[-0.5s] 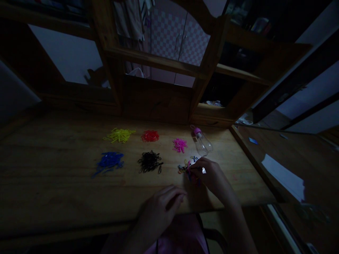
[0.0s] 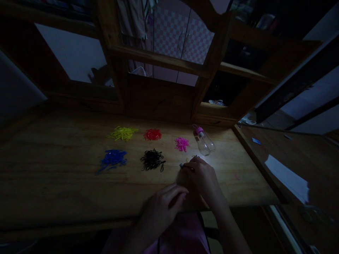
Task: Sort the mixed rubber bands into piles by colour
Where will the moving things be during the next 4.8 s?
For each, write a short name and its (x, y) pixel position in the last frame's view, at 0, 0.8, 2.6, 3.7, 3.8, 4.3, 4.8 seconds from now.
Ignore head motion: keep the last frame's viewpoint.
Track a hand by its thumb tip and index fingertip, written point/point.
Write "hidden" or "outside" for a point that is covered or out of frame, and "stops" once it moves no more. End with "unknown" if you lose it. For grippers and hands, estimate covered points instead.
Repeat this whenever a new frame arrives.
left hand: (183, 195)/(190, 193) (183, 195)/(191, 194) (183, 191)/(189, 192) (181, 154)/(182, 155) (179, 148)/(180, 149) (180, 145)/(181, 143) (190, 173)/(190, 174)
right hand: (187, 167)/(183, 168) (198, 163)/(198, 164) unknown

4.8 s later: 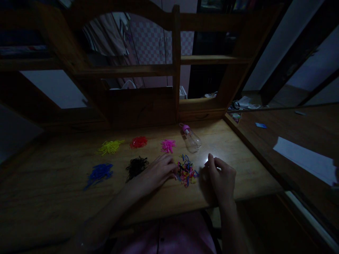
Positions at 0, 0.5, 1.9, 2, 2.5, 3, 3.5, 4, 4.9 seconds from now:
orange-red rubber band: (169, 171) (172, 169) (158, 157) (148, 145) hidden hidden hidden hidden hidden
yellow rubber band: hidden hidden (168, 173) (168, 173) (169, 171) (118, 144) hidden hidden hidden
left hand: (176, 174)/(176, 175) (173, 165)/(174, 169) (159, 156)/(157, 157) (150, 145)/(148, 146) (168, 171)/(166, 169) (123, 141)/(122, 142) (169, 167)/(169, 165) (172, 166)/(171, 167) (133, 180)/(137, 174)
right hand: (211, 157)/(207, 167) (211, 157)/(207, 168) (210, 158)/(207, 169) (209, 158)/(207, 169) (209, 158)/(207, 169) (209, 158)/(207, 170) (209, 158)/(207, 170) (208, 159)/(207, 168) (174, 161)/(171, 161)

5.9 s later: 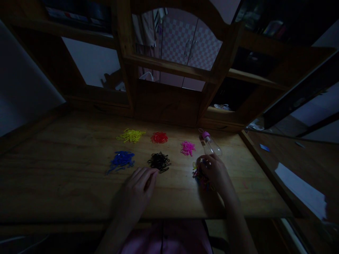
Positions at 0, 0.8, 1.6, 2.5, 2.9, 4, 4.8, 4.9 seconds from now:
left hand: (156, 176)/(158, 173) (156, 175)/(158, 173) (166, 200)/(169, 203) stops
right hand: (203, 162)/(200, 158) (210, 160)/(209, 158) (130, 140)/(137, 150) (203, 172)/(199, 168) (202, 168)/(200, 165) (173, 157)/(168, 157) (201, 165)/(191, 163) (200, 165)/(192, 164)

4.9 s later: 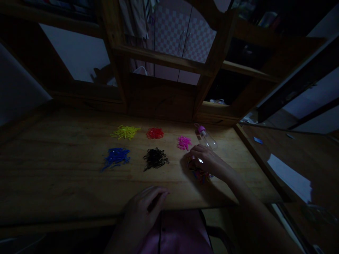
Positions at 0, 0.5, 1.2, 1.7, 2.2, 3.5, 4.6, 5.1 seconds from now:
yellow rubber band: hidden (194, 156) (178, 145) (134, 129) hidden hidden hidden hidden
right hand: (196, 159)/(188, 158) (199, 161)/(196, 161) (181, 147)/(179, 147) (134, 125)/(134, 127) (201, 145)/(196, 144) (205, 163)/(201, 163) (198, 162)/(194, 161) (197, 157)/(197, 156)

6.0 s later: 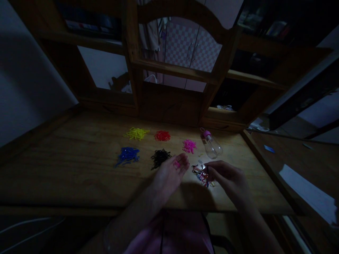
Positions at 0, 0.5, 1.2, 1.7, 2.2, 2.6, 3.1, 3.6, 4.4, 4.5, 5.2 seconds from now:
black rubber band: (206, 168) (207, 159) hidden hidden hidden hidden hidden hidden hidden hidden hidden
left hand: (181, 156)/(186, 157) (188, 138)/(192, 139) (157, 143)/(156, 142) (122, 132)/(123, 130) (127, 124)/(126, 124) (136, 140)/(136, 138) (136, 136)/(136, 136) (138, 130)/(138, 129) (170, 168)/(177, 164) (172, 170)/(178, 166) (171, 183)/(178, 182)
right hand: (209, 170)/(206, 168) (210, 158)/(205, 158) (205, 164)/(198, 158) (206, 157)/(199, 152) (209, 160)/(200, 159) (210, 162)/(201, 160) (210, 163)/(201, 161) (209, 163)/(201, 160) (202, 160)/(202, 162) (203, 161)/(203, 162) (202, 164)/(201, 163)

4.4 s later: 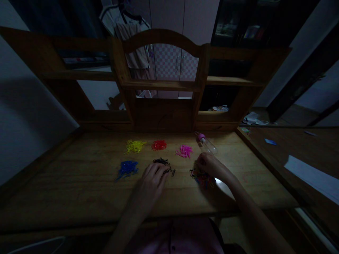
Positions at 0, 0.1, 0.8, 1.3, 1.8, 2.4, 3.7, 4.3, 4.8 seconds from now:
left hand: (167, 175)/(172, 170) (168, 177)/(174, 172) (169, 190)/(176, 187) (160, 191)/(164, 193) (160, 193)/(166, 197) (161, 193)/(164, 197) (177, 179)/(180, 181) (135, 141)/(129, 156) (144, 140)/(140, 151)
right hand: (199, 163)/(199, 164) (200, 164)/(200, 165) (200, 167)/(199, 166) (142, 163)/(140, 162) (133, 145)/(130, 146) (125, 154)/(127, 148) (202, 140)/(200, 141) (211, 132)/(209, 134) (212, 134)/(211, 137)

